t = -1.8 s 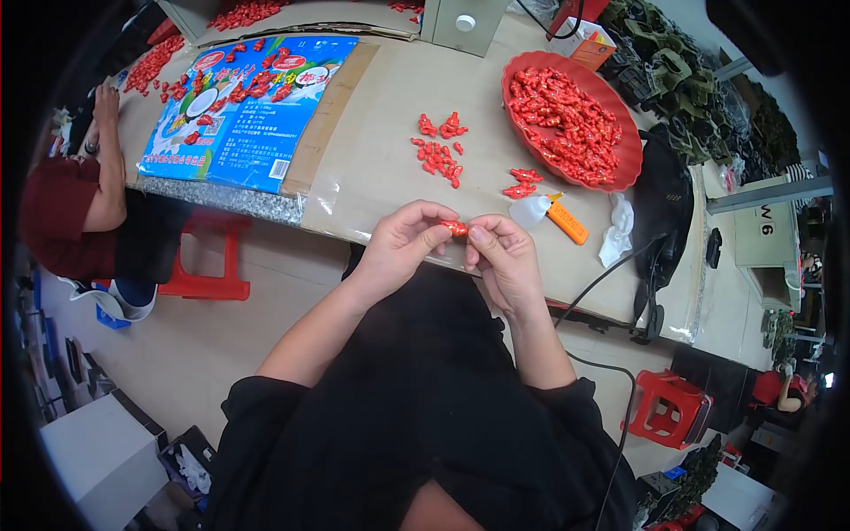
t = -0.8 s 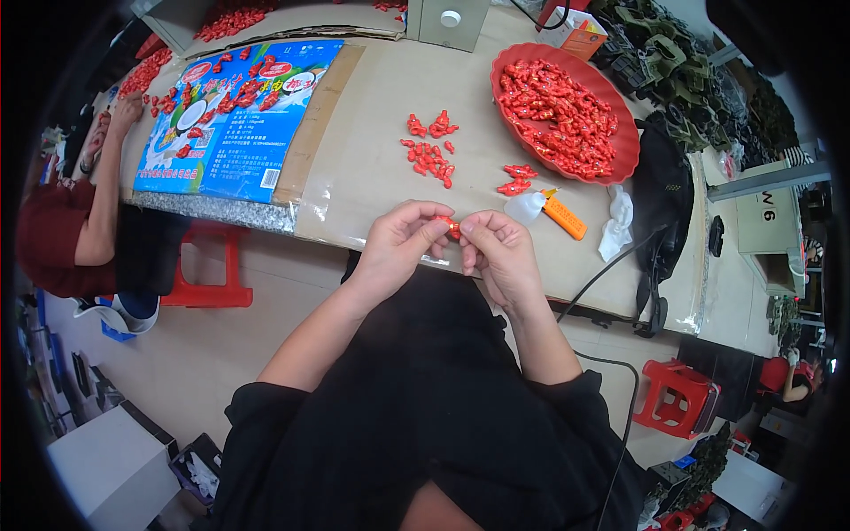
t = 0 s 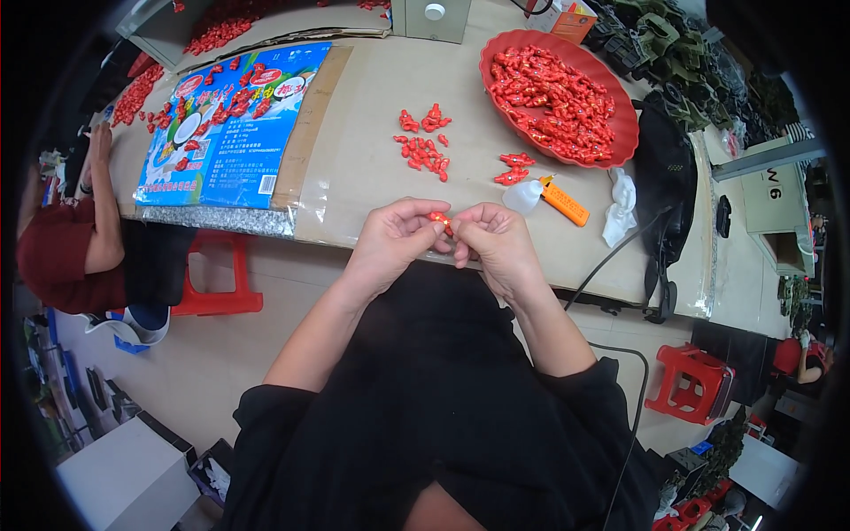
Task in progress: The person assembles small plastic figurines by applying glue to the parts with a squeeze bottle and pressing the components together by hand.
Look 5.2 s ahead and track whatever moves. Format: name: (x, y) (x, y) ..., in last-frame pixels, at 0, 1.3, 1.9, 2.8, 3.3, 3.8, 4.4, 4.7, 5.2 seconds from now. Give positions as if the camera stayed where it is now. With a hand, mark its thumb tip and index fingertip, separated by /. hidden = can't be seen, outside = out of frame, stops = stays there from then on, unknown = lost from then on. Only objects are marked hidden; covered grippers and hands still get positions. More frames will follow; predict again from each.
white squeeze glue bottle with yellow nozzle: (523, 196) (526, 195) (518, 188) (496, 209) (494, 209) (493, 209) (497, 210) (499, 211) (513, 189)
red plastic figurine: (441, 222) (496, 173) stops
red plastic figurine: (409, 122) (411, 128) (423, 187) (425, 191) (425, 191) (424, 191) (425, 191) (424, 192) (430, 185)
left hand: (441, 228)/(451, 209) (395, 134)/(417, 114) (430, 203)/(426, 186) (429, 207)/(423, 191) unknown
right hand: (455, 222)/(456, 225) (522, 208)/(550, 185) (534, 190)/(528, 171) (488, 218)/(505, 198) (485, 217)/(502, 197) (484, 217)/(501, 198) (485, 216)/(503, 197) (482, 217)/(504, 199) (532, 185)/(516, 178)

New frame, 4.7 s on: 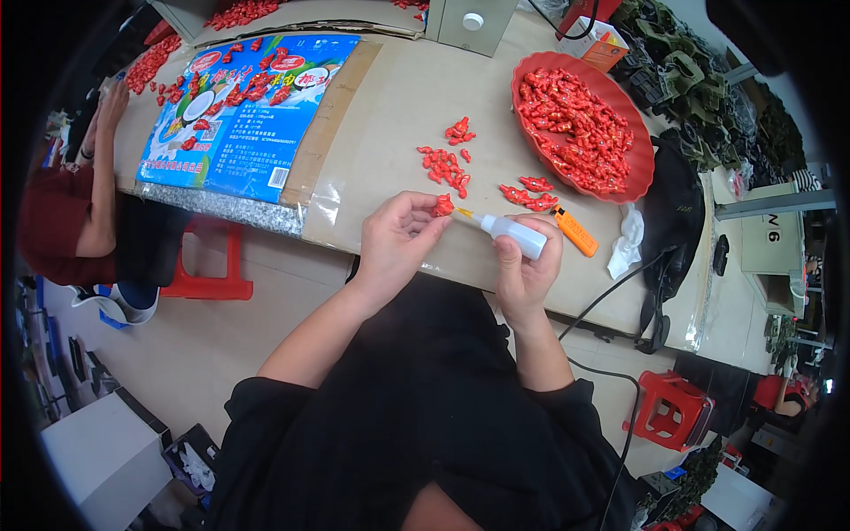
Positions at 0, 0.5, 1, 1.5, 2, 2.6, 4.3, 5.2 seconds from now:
white squeeze glue bottle with yellow nozzle: (515, 235) (531, 214) (536, 221) (526, 226) (525, 227) (525, 229) (547, 232) (547, 232)
red plastic figurine: (442, 206) (449, 201) (446, 211) (447, 213) (447, 214) (447, 213) (439, 233) (457, 248)
tiny red plastic part: hidden hidden hidden hidden hidden hidden (464, 182) (472, 247)
left hand: (445, 220)/(440, 206) (440, 215)/(447, 196) (439, 196)/(455, 204) (440, 197)/(455, 210) (439, 198)/(456, 209) (438, 198)/(458, 209) (423, 219)/(446, 220) (446, 244)/(463, 233)
right hand: (498, 239)/(521, 224) (551, 214)/(535, 204) (555, 223)/(541, 210) (526, 229)/(534, 213) (523, 228)/(533, 212) (522, 230)/(532, 214) (468, 196)/(477, 185) (483, 254)/(481, 242)

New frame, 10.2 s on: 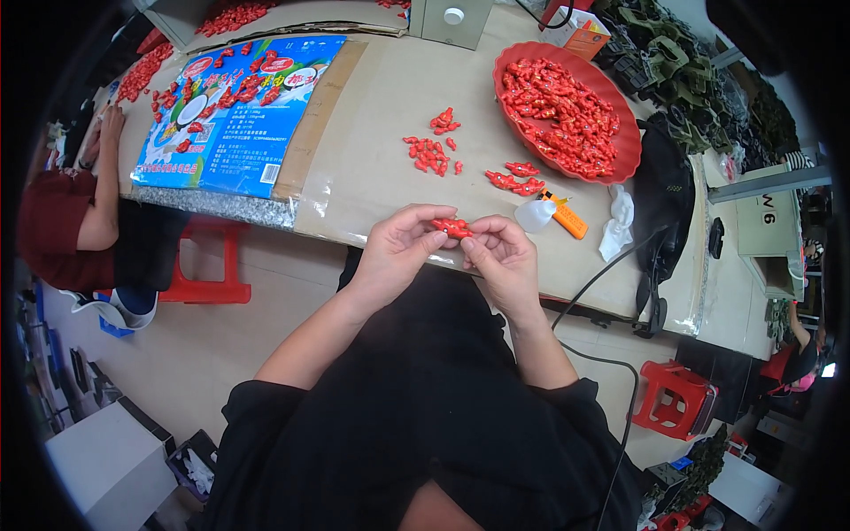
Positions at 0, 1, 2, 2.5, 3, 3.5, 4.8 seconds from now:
white squeeze glue bottle with yellow nozzle: (534, 215) (534, 215) (534, 215) (535, 213) (493, 212) (516, 194) (529, 209)
red plastic figurine: (452, 227) (448, 232) (499, 185) stops
red plastic figurine: (442, 118) (442, 118) (442, 118) (431, 110) (447, 203) (447, 217) (433, 211)
left hand: (445, 236)/(458, 215) (448, 240)/(456, 225) (502, 187)/(505, 175) (441, 119)/(435, 100) (433, 197)/(441, 190) (447, 231)/(453, 205) (435, 221)/(447, 198)
right hand: (468, 243)/(472, 228) (466, 236)/(467, 236) (560, 243)/(572, 231) (524, 227)/(549, 211) (516, 205)/(487, 184) (525, 201)/(525, 176) (538, 213)/(533, 194)

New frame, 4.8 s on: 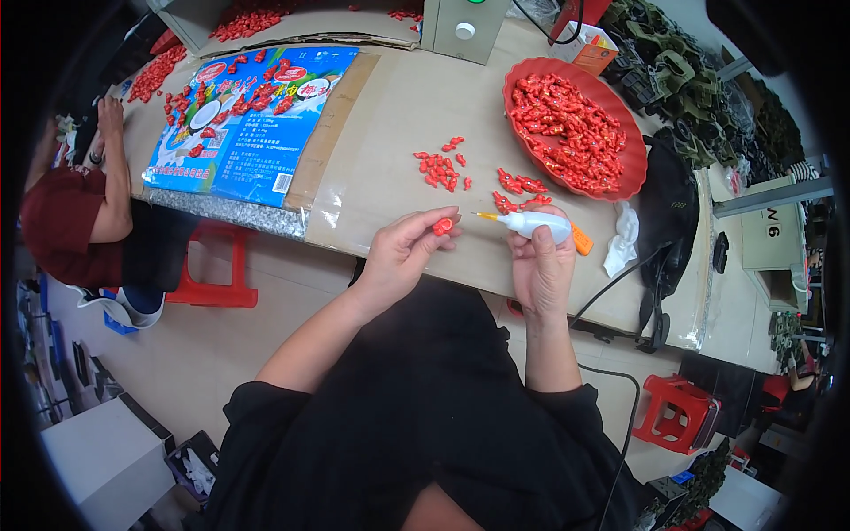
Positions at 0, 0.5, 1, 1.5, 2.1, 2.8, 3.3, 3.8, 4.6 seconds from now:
white squeeze glue bottle with yellow nozzle: (537, 226) (516, 242) (513, 243) (512, 243) (513, 242) (514, 244) (513, 246) (514, 248) (507, 251)
left hand: (444, 235)/(457, 213) (441, 233)/(454, 211) (441, 235)/(454, 213) (442, 235)/(455, 213) (443, 235)/(454, 213) (442, 236)/(451, 213) (441, 236)/(448, 215) (442, 239)/(441, 221) (443, 237)/(441, 221)
right hand: (545, 230)/(540, 211) (507, 250)/(518, 232) (504, 250)/(515, 232) (503, 250)/(515, 232) (502, 249)/(517, 232) (501, 250)/(517, 233) (502, 253)/(515, 235) (502, 252)/(517, 237) (488, 255)/(513, 239)

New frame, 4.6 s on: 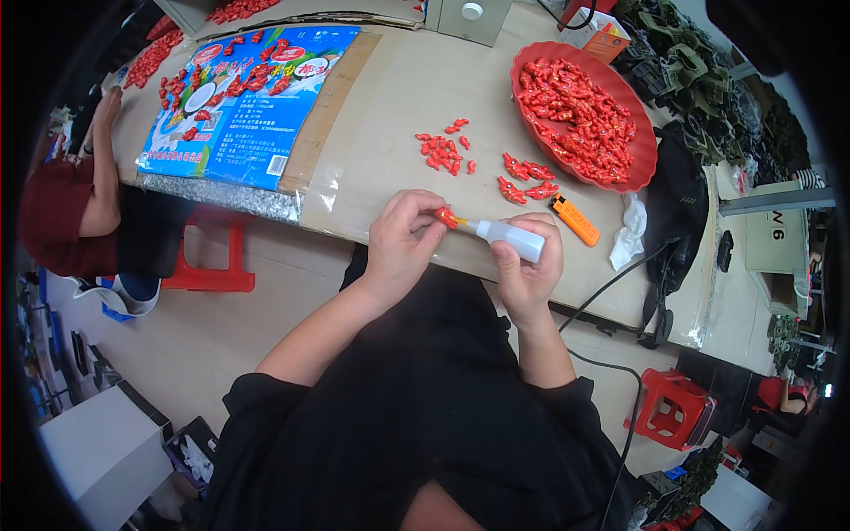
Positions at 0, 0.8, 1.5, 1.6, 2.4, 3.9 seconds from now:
white squeeze glue bottle with yellow nozzle: (511, 239) (558, 227) stops
red plastic figurine: (446, 218) (440, 216) (435, 227) (437, 228) (454, 240) (452, 241)
tiny red plastic part: hidden hidden (460, 168) (460, 169) (476, 237) (462, 245)
left hand: (444, 223)/(442, 206) (446, 231)/(435, 213) (435, 240)/(426, 221) (435, 240)/(427, 222) (444, 243)/(452, 229) (443, 249)/(451, 234)
right hand: (491, 243)/(517, 227) (550, 238)/(574, 225) (473, 181)/(481, 167) (474, 182)/(482, 167) (488, 237)/(480, 238) (472, 240)/(468, 243)

